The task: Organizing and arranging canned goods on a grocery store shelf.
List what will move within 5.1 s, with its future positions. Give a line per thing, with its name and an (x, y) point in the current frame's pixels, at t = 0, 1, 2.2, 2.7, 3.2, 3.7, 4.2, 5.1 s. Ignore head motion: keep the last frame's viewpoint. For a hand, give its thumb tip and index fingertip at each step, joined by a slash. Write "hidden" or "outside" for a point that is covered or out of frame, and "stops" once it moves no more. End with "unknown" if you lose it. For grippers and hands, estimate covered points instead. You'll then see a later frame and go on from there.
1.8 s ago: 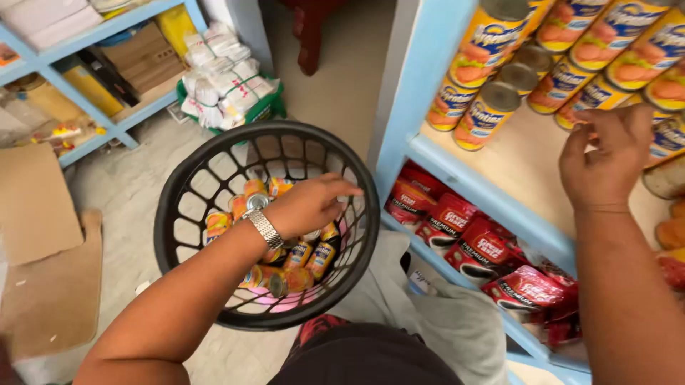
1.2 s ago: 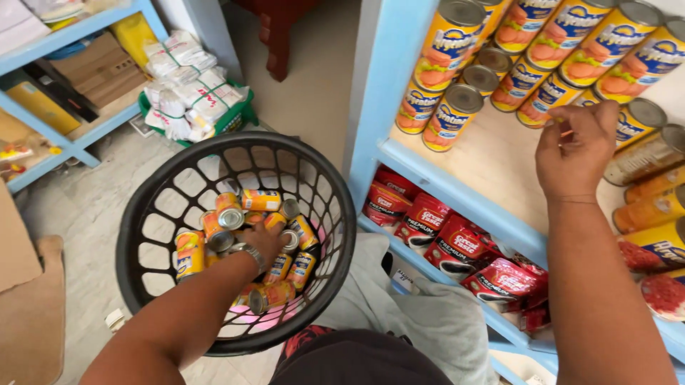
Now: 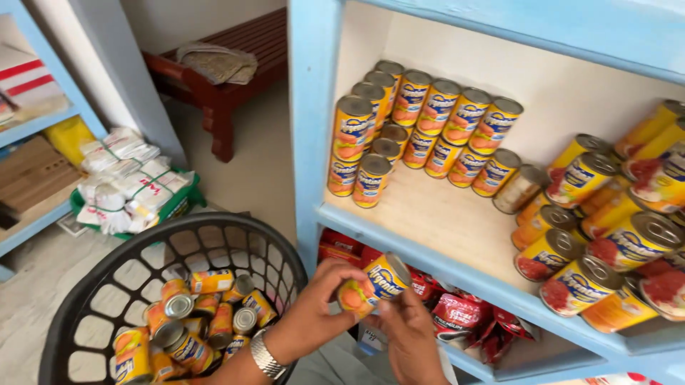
small yellow Argentina meat loaf can: (375, 286) (498, 257) (510, 174) (503, 143) (510, 136) (517, 135) (514, 137) (510, 145)
left hand: (359, 313)/(364, 278) (469, 287)/(468, 251) (481, 206)/(485, 161) (479, 178)/(481, 138) (486, 175)/(492, 138) (489, 195)/(506, 163) (484, 203)/(497, 173) (479, 214)/(486, 197)
right hand: (382, 303)/(383, 282) (485, 287)/(497, 261) (493, 204)/(502, 184) (499, 166)/(512, 144) (503, 161)/(520, 145) (516, 171)/(535, 144) (507, 176)/(512, 149) (507, 182)/(502, 167)

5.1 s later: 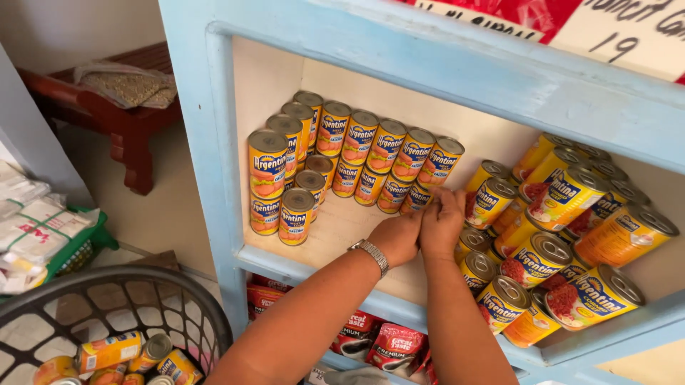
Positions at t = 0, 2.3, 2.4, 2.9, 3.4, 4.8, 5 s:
small yellow Argentina meat loaf can: hidden hidden hidden outside (189, 381) (343, 255) (351, 246)
left hand: (417, 234)/(423, 217) outside/(205, 370) outside/(204, 377) outside/(199, 382) outside/(184, 353) (340, 278)/(345, 234) (351, 273)/(356, 230)
right hand: (439, 202)/(434, 188) (426, 207)/(423, 206) (413, 207)/(409, 204) (400, 212)/(396, 211) (376, 222)/(371, 219) (352, 270)/(361, 234) (356, 260)/(362, 229)

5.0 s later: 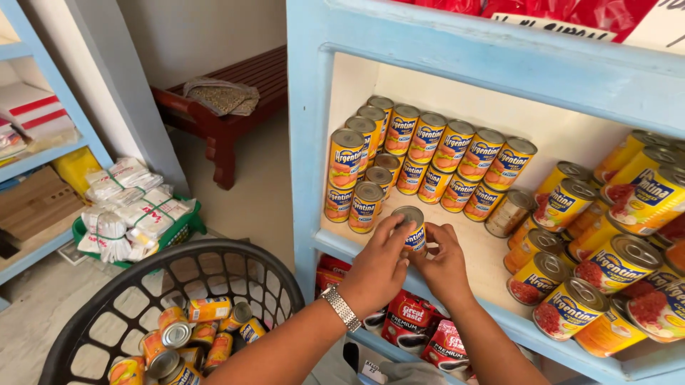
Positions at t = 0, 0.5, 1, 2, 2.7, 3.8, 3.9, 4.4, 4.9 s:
small yellow Argentina meat loaf can: (410, 229) (417, 161) (398, 142) (393, 134) (396, 148) stops
small yellow Argentina meat loaf can: (177, 336) (177, 336) (177, 336) hidden hidden (172, 333) (176, 331) (207, 320) (298, 312)
left hand: (404, 261)/(411, 222) (408, 217)/(427, 172) (390, 194)/(409, 155) (384, 191)/(395, 154) (292, 301)/(310, 279) (186, 349)/(200, 328) (188, 346)/(200, 329) (214, 326)/(208, 301) (282, 318)/(294, 286)
right hand: (407, 254)/(415, 226) (408, 180)/(418, 163) (394, 159)/(401, 144) (401, 171)/(399, 154) (423, 175)/(418, 167) (452, 273)/(452, 274) (446, 268)/(444, 268) (351, 309)/(349, 299) (327, 337)/(324, 300)

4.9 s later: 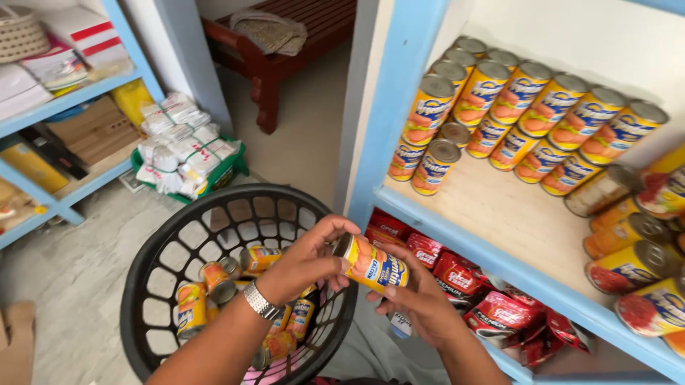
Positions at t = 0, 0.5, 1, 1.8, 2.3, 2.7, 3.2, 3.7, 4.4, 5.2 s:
small yellow Argentina meat loaf can: (371, 264) (455, 256) (530, 241) (511, 152) (500, 144) (496, 139) (494, 150) stops
small yellow Argentina meat loaf can: (262, 258) (262, 258) (262, 258) (262, 258) (262, 258) (262, 258) (262, 258) (262, 258) (270, 263) (329, 287)
left hand: (344, 264)/(355, 234) (408, 277)/(419, 245) (486, 253)/(506, 221) (486, 193)/(508, 154) (485, 196)/(499, 154) (491, 199)/(497, 156) (489, 225)/(515, 194) (346, 256)/(359, 241) (266, 267)/(276, 254) (317, 295)/(336, 258)
right hand: (387, 288)/(380, 251) (440, 268)/(458, 222) (497, 255)/(529, 205) (480, 169)/(490, 154) (480, 159)/(484, 147) (484, 157)/(487, 143) (507, 162)/(515, 145) (495, 170)/(494, 164) (494, 176)/(493, 171) (396, 257)/(391, 230)

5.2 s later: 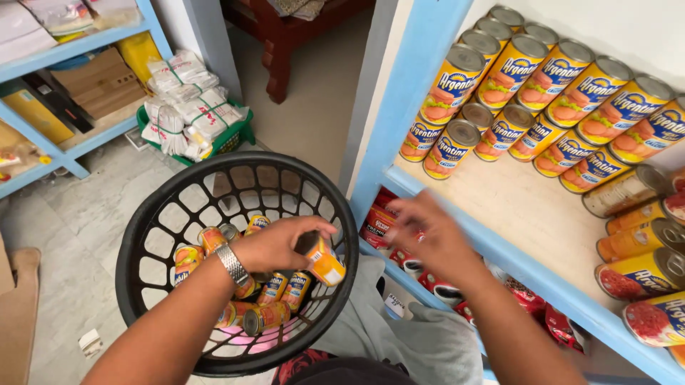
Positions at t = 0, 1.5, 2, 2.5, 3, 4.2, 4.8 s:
small yellow Argentina meat loaf can: (321, 259) (516, 241) (517, 216) (515, 179) (517, 156) (527, 154) (527, 154)
left hand: (310, 267)/(332, 232) (487, 262)/(522, 223) (499, 235)/(529, 199) (498, 203)/(527, 168) (494, 191)/(530, 144) (503, 200)/(525, 185) (518, 205)/(530, 199)
right hand: (392, 236)/(390, 208) (499, 258)/(531, 213) (494, 241)/(517, 208) (497, 199)/(516, 187) (502, 178)/(521, 164) (515, 183)/(537, 152) (523, 195)/(527, 180)

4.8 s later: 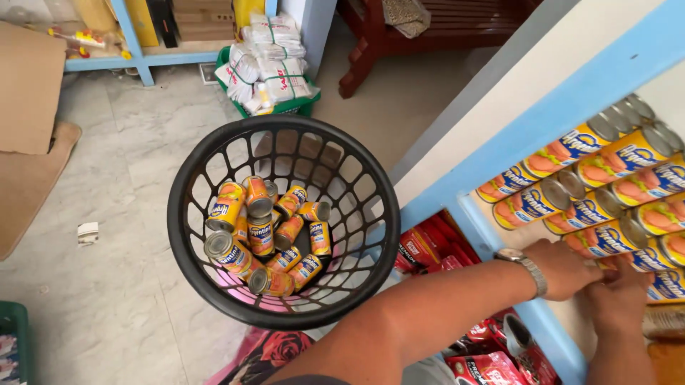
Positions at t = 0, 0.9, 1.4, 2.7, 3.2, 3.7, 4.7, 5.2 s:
left hand: (589, 282)/(602, 282) (597, 308)/(641, 290) (592, 311)/(635, 292) (582, 306)/(615, 285) (582, 304)/(611, 284) (583, 306)/(613, 285) stops
right hand: (589, 276)/(598, 263) (611, 284)/(643, 260) (607, 281)/(643, 260) (599, 282)/(630, 265) (597, 282)/(627, 267) stops

